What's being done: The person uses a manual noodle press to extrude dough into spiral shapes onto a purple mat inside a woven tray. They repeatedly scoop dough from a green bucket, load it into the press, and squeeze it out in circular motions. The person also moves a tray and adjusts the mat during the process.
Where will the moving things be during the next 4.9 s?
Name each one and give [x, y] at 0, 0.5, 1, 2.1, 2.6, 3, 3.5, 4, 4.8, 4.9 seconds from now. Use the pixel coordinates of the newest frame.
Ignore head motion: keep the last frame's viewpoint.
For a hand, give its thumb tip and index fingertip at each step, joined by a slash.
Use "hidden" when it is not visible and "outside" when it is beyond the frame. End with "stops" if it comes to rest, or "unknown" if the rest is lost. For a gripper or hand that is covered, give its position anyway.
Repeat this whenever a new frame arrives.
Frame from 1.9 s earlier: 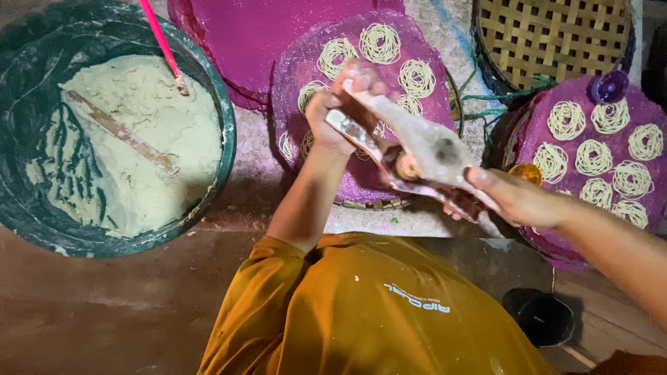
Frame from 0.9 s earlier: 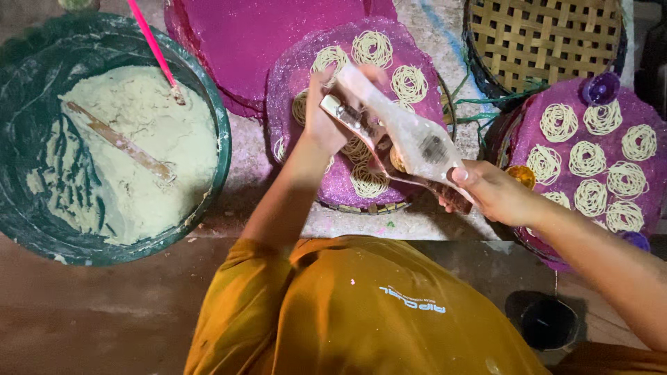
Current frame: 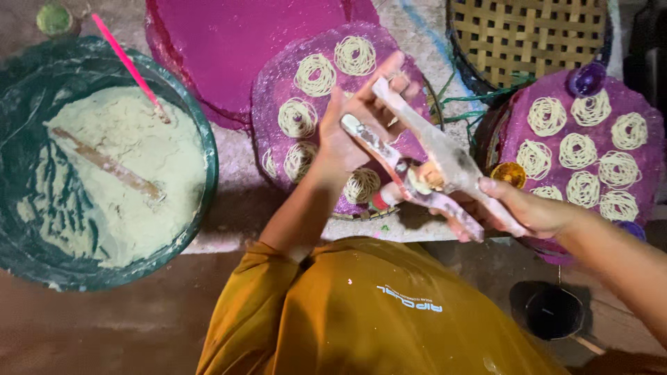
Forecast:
wooden noodle press: [432, 167] [436, 149] [446, 135] [496, 158] [440, 7] [450, 21] [450, 27] [450, 33] stops
woven tray with purple mat and noodle spirals: [342, 120] [342, 120] [342, 120] [342, 120] [349, 124] [345, 134] [409, 124] [608, 169] [611, 180] [611, 180]
left hand: [333, 89]/[392, 65] [354, 71]/[370, 83] [365, 60]/[380, 70] [272, 188]/[242, 168] [305, 194]/[292, 172] [287, 201]/[280, 176] [296, 176]/[285, 133] [479, 127]/[497, 86] [463, 147]/[481, 107] [438, 145]/[455, 110]
right hand: [485, 179]/[449, 204] [473, 166]/[475, 205] [482, 156]/[482, 189] [494, 198]/[463, 182] [429, 39]/[466, 14] [436, 62]/[433, 60] [498, 131]/[504, 110] [636, 238]/[652, 227] [666, 230]/outside outside

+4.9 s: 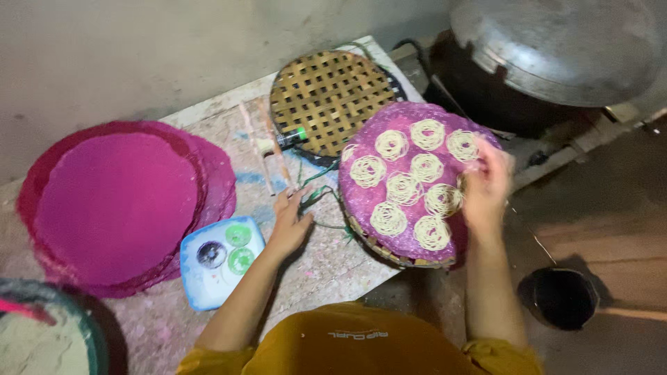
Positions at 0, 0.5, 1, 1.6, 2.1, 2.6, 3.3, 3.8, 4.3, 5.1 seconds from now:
round woven bamboo tray: [331, 102] [331, 102] [331, 102] [331, 102] [331, 102] [331, 102] [338, 100] [325, 51] [142, 141] outside
small green plastic cup: [239, 235] [239, 235] [239, 235] [239, 235] [239, 235] [239, 235] [239, 235] [239, 235] [239, 235] [250, 220]
left hand: [313, 214]/[309, 184] [200, 305]/[186, 286] [193, 312]/[183, 291] [220, 268]/[218, 247] [259, 221]/[260, 200] [299, 100]/[299, 100] [288, 103]/[280, 106] [263, 48]/[248, 29] [25, 199]/[19, 185] outside
right hand: [469, 167]/[474, 141] [317, 107]/[319, 107] [335, 117]/[338, 119] [334, 120]/[335, 118] [326, 130]/[322, 131] [405, 287]/[394, 278] [431, 249]/[426, 241] [426, 251]/[421, 246] [348, 267]/[343, 261] [259, 221]/[251, 210]

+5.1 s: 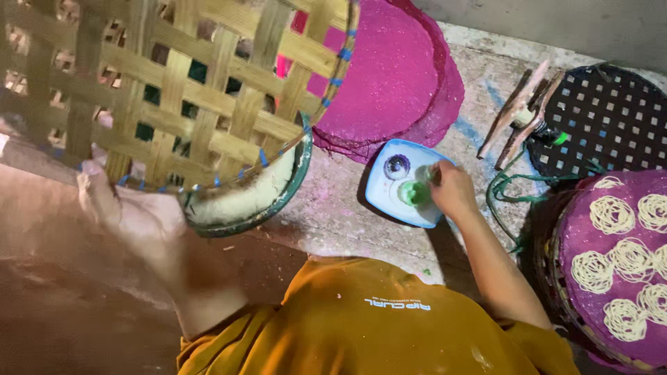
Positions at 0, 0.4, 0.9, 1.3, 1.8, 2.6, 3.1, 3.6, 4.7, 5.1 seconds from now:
round woven bamboo tray: [172, 68] [137, 78] [179, 88] [187, 97] [131, 85] [399, 79] [406, 130] [409, 179] [402, 197] [421, 185]
small green plastic cup: [412, 193] [412, 193] [412, 193] [419, 195] [431, 162] [459, 210] [590, 326] [593, 318] stops
small green plastic cup: [427, 175] [430, 174] [432, 173] hidden hidden hidden [600, 334] outside outside outside
small translucent purple cup: [397, 167] [398, 170] [422, 184] [416, 194] hidden hidden [597, 330] outside outside outside
left hand: [87, 168]/[81, 141] [77, 194]/[73, 162] [90, 201]/[84, 170] [97, 210]/[91, 182] [76, 218]/[65, 187] [281, 151]/[279, 133] [299, 173]/[306, 150] [324, 188]/[336, 166] [325, 201]/[326, 183] [350, 197]/[342, 174]
right hand: [432, 181]/[434, 167] [391, 184]/[397, 165] [424, 178]/[428, 167] [409, 210]/[416, 180] [450, 164]/[420, 138] [435, 216]/[450, 181] [573, 344]/[607, 310] outside outside [444, 151]/[439, 135]

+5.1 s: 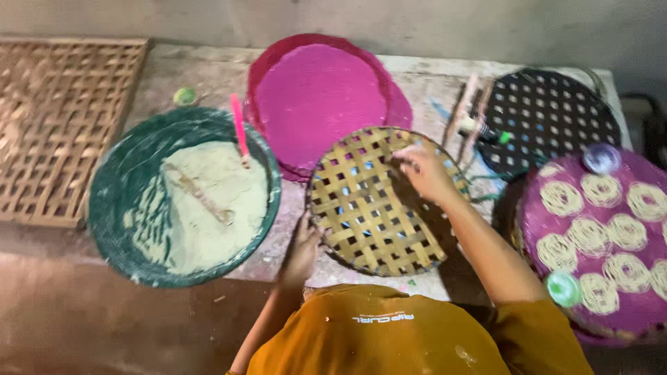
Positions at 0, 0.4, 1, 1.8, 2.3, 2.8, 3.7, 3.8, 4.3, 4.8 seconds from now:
wooden noodle press: [469, 123] [469, 123] [469, 123] [469, 124] [499, 143] [485, 227] [365, 209] [360, 213] [363, 208] [366, 191]
round woven bamboo tray: [388, 201] [383, 203] [393, 217] [406, 265] [406, 265] [383, 209] [381, 203] stops
round purple mesh mat: [318, 102] [311, 99] [380, 75] [374, 197] [374, 197] [376, 197] [381, 192] stops
left hand: [323, 225]/[313, 204] [326, 231]/[309, 212] [324, 237]/[315, 221] [338, 240]/[309, 211] [412, 275]/[416, 245] [415, 264]/[416, 251] [286, 176]/[302, 182] [284, 182]/[301, 189] [282, 176]/[300, 183] [315, 174]/[342, 180]
right hand: [400, 166]/[392, 153] [352, 97]/[368, 86] [457, 69]/[457, 68] [434, 143]/[483, 136] [478, 176]/[495, 163] [455, 259]/[478, 244] [402, 217]/[417, 245] [395, 221]/[409, 243] [394, 214]/[408, 238] [393, 202]/[407, 217]

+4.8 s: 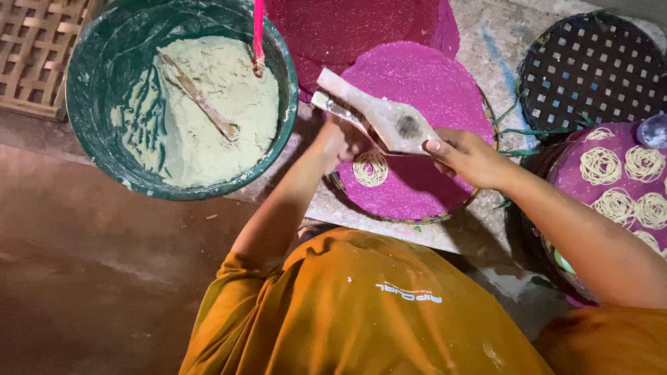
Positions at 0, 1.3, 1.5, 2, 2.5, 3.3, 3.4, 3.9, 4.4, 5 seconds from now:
wooden noodle press: [395, 126] [442, 160] [432, 169] [447, 154] [468, 133] [207, 281] [181, 265] [89, 88] [73, 103] [81, 108]
flat wooden dough stick: [199, 97] [199, 97] [199, 97] [199, 97] [199, 97] [199, 97] [199, 97] [216, 89] [232, 82] [220, 151]
left hand: [337, 98]/[365, 110] [354, 90]/[375, 114] [348, 96]/[368, 118] [412, 122]/[429, 135] [387, 189]/[413, 154] [243, 268]/[258, 249] [183, 264]/[212, 228] [136, 156]/[133, 133] [105, 108]/[71, 91] [105, 105]/[73, 89]
right hand: [427, 142]/[435, 162] [473, 177]/[476, 196] [467, 182]/[464, 201] [484, 175]/[481, 189] [494, 164]/[489, 173] [306, 263]/[314, 245] [284, 261]/[288, 246] [124, 8]/outside [234, 58]/[235, 55] [258, 155]/[223, 147]

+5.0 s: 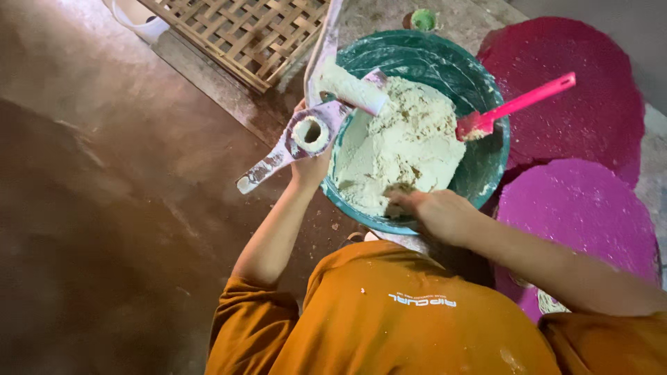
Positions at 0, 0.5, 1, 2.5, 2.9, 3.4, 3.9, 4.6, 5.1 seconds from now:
wooden noodle press: [316, 117] [387, 157] [364, 138] [383, 153] [362, 159] [338, 123] [309, 70] [555, 321] outside
round purple mesh mat: [573, 237] [573, 237] [573, 237] [573, 237] [573, 237] [573, 237] [573, 237] [573, 237] [568, 259]
flat wooden dough stick: [399, 200] [467, 175] [450, 152] [420, 176] [427, 176] [417, 131] [392, 153] [394, 176] [394, 176]
left hand: [336, 123]/[319, 100] [400, 174]/[398, 141] [386, 157]/[376, 123] [396, 173]/[403, 138] [377, 166]/[389, 139] [360, 132]/[358, 111] [328, 99]/[326, 77] [537, 328]/[551, 302] [595, 311]/[625, 274]
right hand: [423, 215]/[392, 192] [490, 182]/[475, 175] [494, 175]/[468, 157] [465, 190]/[460, 185] [488, 198]/[481, 187] [462, 162]/[456, 140] [414, 177]/[401, 155] outside outside

